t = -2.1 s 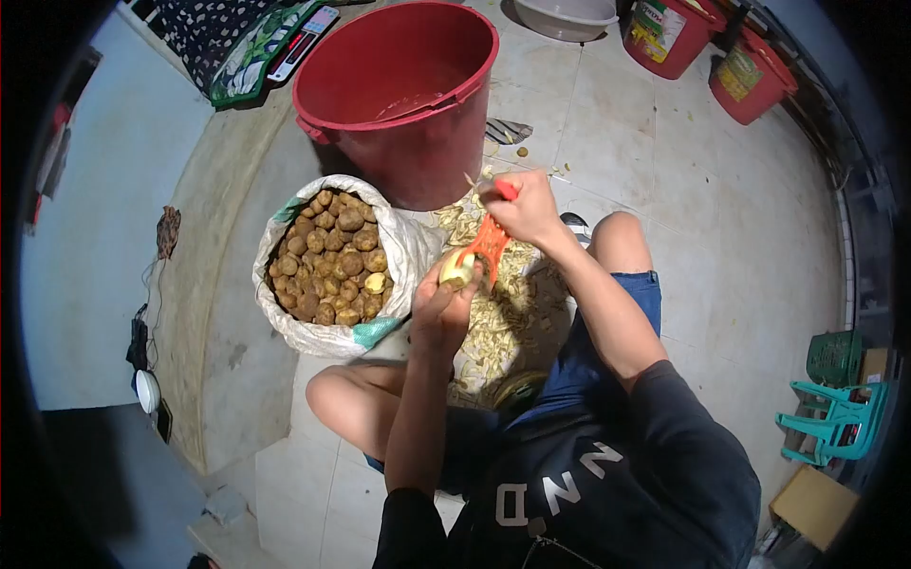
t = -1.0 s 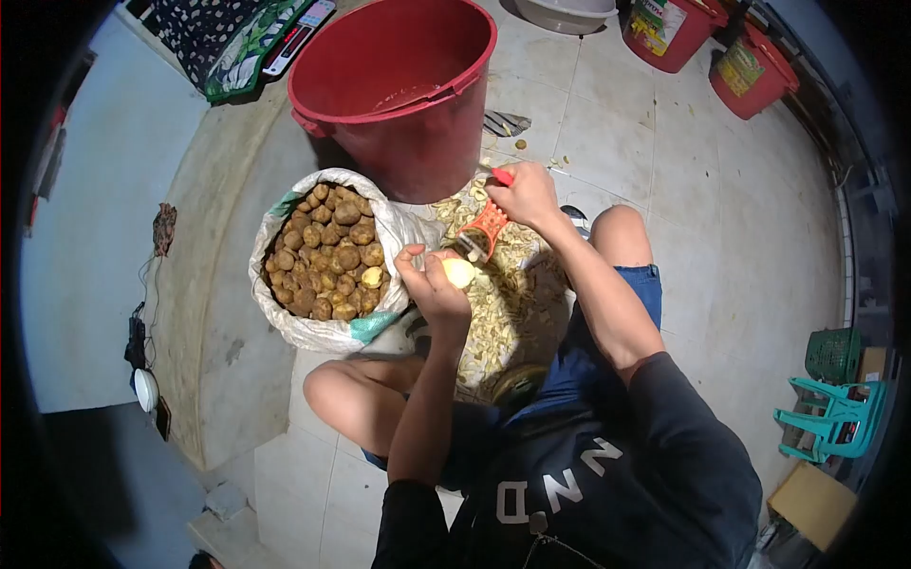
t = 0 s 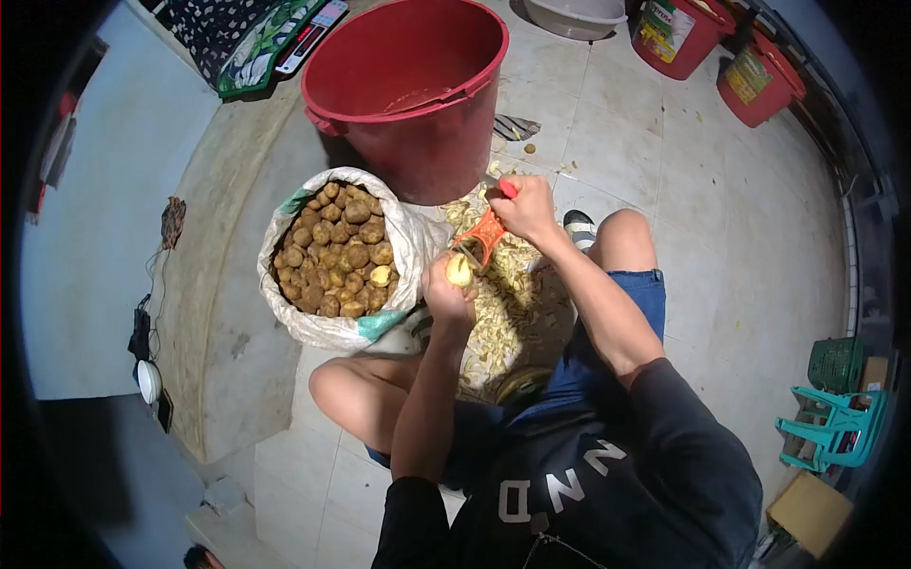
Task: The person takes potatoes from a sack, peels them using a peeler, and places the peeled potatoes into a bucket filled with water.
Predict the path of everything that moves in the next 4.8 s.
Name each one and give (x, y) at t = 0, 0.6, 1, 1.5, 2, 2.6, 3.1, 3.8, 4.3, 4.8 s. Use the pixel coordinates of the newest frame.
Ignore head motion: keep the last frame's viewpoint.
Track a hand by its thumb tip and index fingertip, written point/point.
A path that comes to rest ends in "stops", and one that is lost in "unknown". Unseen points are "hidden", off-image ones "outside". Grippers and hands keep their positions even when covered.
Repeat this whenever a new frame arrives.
orange peeler: (483, 236) (494, 238) (494, 244) (503, 220) (544, 206) (535, 220) (532, 223) (545, 202) (494, 244) (507, 231)
small red-handled knife: (503, 185) (505, 184) (506, 188) (528, 169) (561, 159) (536, 172) (532, 173) (569, 157) (503, 191) (512, 179)
small potato: (458, 270) (474, 277) (467, 278) (460, 279) (356, 80) hidden hidden hidden hidden hidden
oval potato: hidden hidden hidden hidden hidden hidden (327, 229) (491, 199) (477, 268) (487, 276)
left hand: (446, 259)/(454, 252) (461, 263)/(471, 270) (459, 269)/(466, 264) (453, 261)/(472, 276) (422, 115)/(439, 119) (327, 228)/(315, 221) (341, 235)/(332, 230) (498, 211)/(492, 179) (484, 286)/(467, 243) (494, 301)/(483, 255)
right hand: (494, 196)/(506, 201) (495, 203)/(503, 204) (490, 205)/(500, 204) (515, 181)/(526, 184) (547, 169)/(560, 181) (533, 181)/(546, 186) (531, 182)/(543, 186) (551, 162)/(561, 178) (496, 201)/(505, 199) (511, 195)/(516, 192)

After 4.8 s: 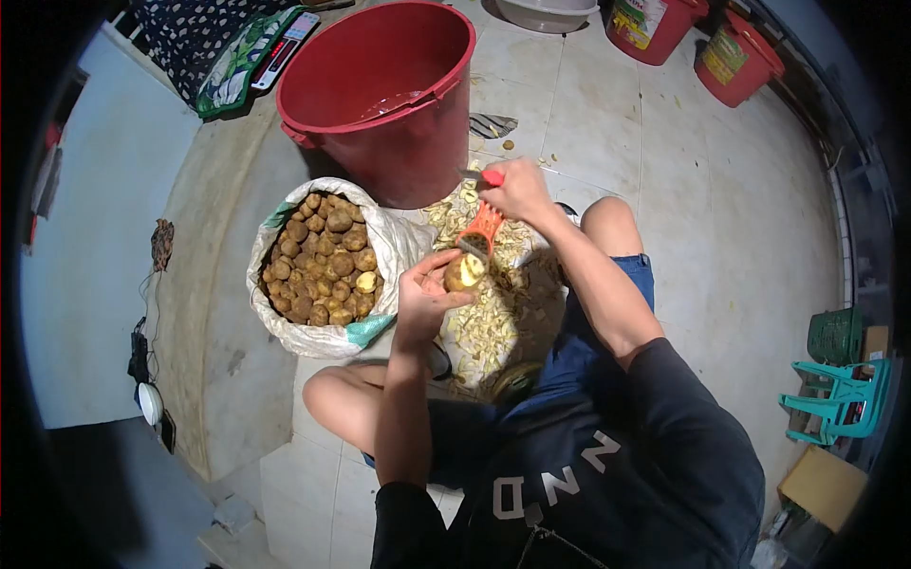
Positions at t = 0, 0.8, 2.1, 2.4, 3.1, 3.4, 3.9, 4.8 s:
left hand: (473, 298)/(460, 254) (454, 279)/(448, 244) (466, 282)/(457, 246) (464, 279)/(458, 245) (458, 282)/(454, 242) (462, 280)/(454, 243) (462, 282)/(460, 248) (468, 283)/(464, 248)

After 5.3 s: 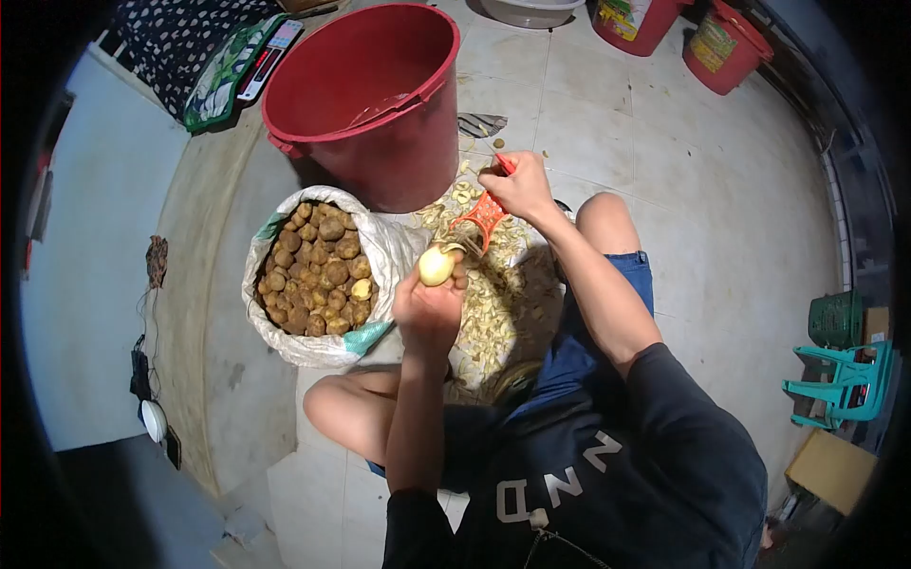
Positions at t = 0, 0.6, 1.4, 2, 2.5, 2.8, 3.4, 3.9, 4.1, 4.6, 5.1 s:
orange peeler: (483, 218) (471, 226) (459, 230) (484, 214) (496, 205) (495, 205) (462, 235) (470, 225) (466, 228) (469, 237) (465, 246)
small red-handled knife: (501, 159) (493, 171) (478, 178) (501, 156) (510, 152) (509, 153) (474, 183) (482, 170) (474, 173) (471, 181) (470, 187)
oval potato: (437, 266) (434, 288) (431, 276) (367, 271) (384, 273) (395, 275) (422, 278) (422, 297) (424, 296) stops
larger round potato: hidden hidden hidden hidden hidden (311, 256) (445, 256) (440, 277) stops
left hand: (415, 265)/(436, 248) (408, 264)/(434, 271) (408, 259)/(424, 263) (346, 255)/(355, 256) (317, 262)/(319, 244) (314, 259)/(309, 243) (445, 273)/(428, 234) (436, 301)/(441, 258) (442, 296)/(440, 256) stops
right hand: (483, 179)/(493, 182) (475, 184)/(483, 187) (466, 196)/(472, 195) (482, 168)/(497, 170) (499, 165)/(514, 167) (498, 163)/(514, 165) (464, 193)/(477, 197) (469, 190)/(483, 189) (464, 190)/(473, 190) (462, 196)/(476, 195) (457, 202)/(472, 199)

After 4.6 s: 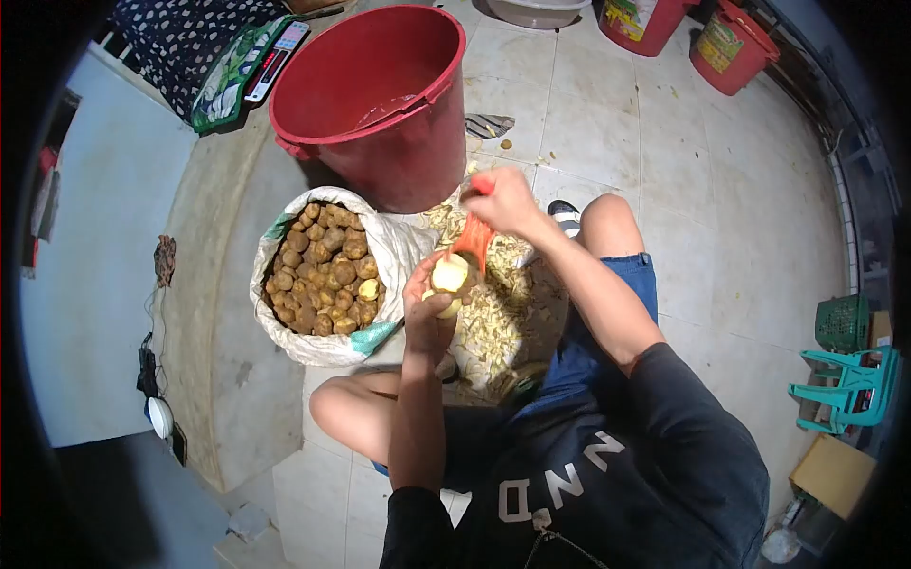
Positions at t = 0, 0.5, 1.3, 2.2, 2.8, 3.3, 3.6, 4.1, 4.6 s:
orange peeler: (474, 239) (470, 248) (474, 253) (485, 222) (468, 246) (466, 245) (474, 242) (475, 236) (478, 245)
small red-handled knife: (477, 184) (475, 190) (486, 190) (502, 163) (481, 188) (476, 187) (484, 180) (484, 177) (483, 186)
left hand: (447, 294)/(446, 253) (445, 294)/(445, 256) (449, 295)/(448, 256) (428, 283)/(440, 249) (450, 289)/(448, 249) (434, 272)/(445, 254) (448, 278)/(439, 256) (460, 313)/(449, 267) (455, 302)/(450, 258)
right hand: (468, 199)/(482, 198) (463, 205)/(478, 202) (470, 204)/(483, 200) (483, 179)/(495, 185) (468, 201)/(487, 208) (462, 203)/(482, 209) (471, 197)/(491, 207) (469, 204)/(479, 203) (471, 201)/(479, 199)

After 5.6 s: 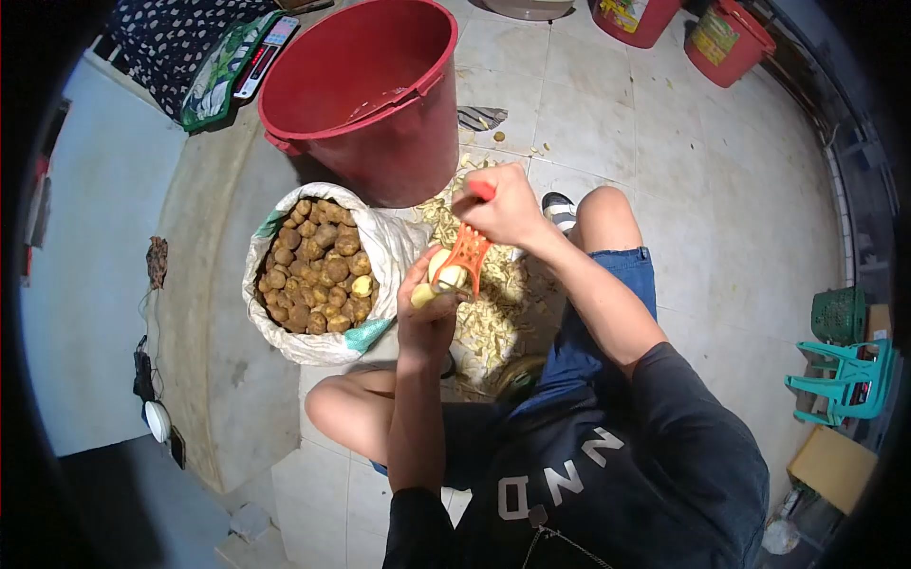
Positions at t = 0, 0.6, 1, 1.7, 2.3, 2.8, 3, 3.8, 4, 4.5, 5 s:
orange peeler: (465, 256) (472, 254) (480, 225) (479, 226) (487, 218) (485, 221) (481, 251) (475, 247) (482, 239) (481, 248) (482, 232)
small red-handled knife: (475, 189) (481, 187) (498, 158) (495, 165) (512, 151) (506, 160) (498, 184) (486, 179) (491, 173) (485, 175) (497, 166)
oval potato: (423, 296) (425, 295) (429, 304) (427, 297) (429, 302) (428, 300) (426, 298) (421, 296) (425, 298) (428, 299) (439, 308)
left hand: (451, 295)/(440, 247) (452, 296)/(440, 250) (439, 302)/(441, 253) (456, 306)/(445, 253) (455, 308)/(450, 256) (444, 311)/(443, 252) (451, 301)/(442, 252) (448, 292)/(437, 260) (461, 308)/(445, 267) (456, 304)/(445, 267) (432, 295)/(436, 262)
right hand: (459, 206)/(466, 202) (469, 191)/(475, 190) (470, 185)/(477, 186) (473, 181)/(485, 180) (484, 180)/(497, 187) (484, 178)/(497, 184) (473, 198)/(488, 198) (468, 193)/(481, 199) (477, 188)/(488, 192) (471, 197)/(487, 202) (484, 185)/(506, 193)

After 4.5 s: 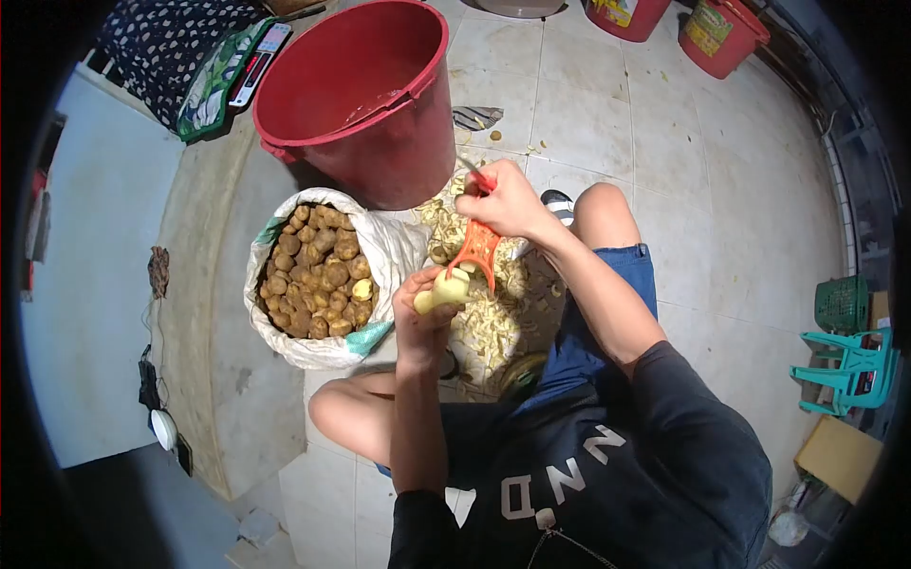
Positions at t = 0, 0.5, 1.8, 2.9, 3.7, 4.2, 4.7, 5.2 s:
orange peeler: (477, 249) (478, 233) (484, 212) (517, 207) (502, 226) (484, 242) (469, 256) (469, 246)
small red-handled knife: (478, 176) (490, 167) (512, 159) (546, 149) (521, 169) (492, 185) (470, 206) (477, 193)
oval potato: (426, 302) (436, 310) (448, 305) hidden hidden hidden hidden hidden
small brown potato: hidden hidden hidden hidden (359, 268) (362, 265) (459, 277) (445, 277)
left hand: (453, 306)/(441, 269) (428, 298)/(432, 264) (419, 271)/(439, 258) (418, 268)/(418, 254) (369, 277)/(350, 260) (355, 273)/(351, 251) (462, 287)/(450, 256) (444, 289)/(442, 259)
right hand: (465, 199)/(482, 203) (478, 186)/(501, 193) (486, 171)/(494, 173) (518, 164)/(529, 177) (499, 184)/(513, 189) (483, 199)/(496, 199) (467, 213)/(477, 209) (470, 202)/(482, 206)

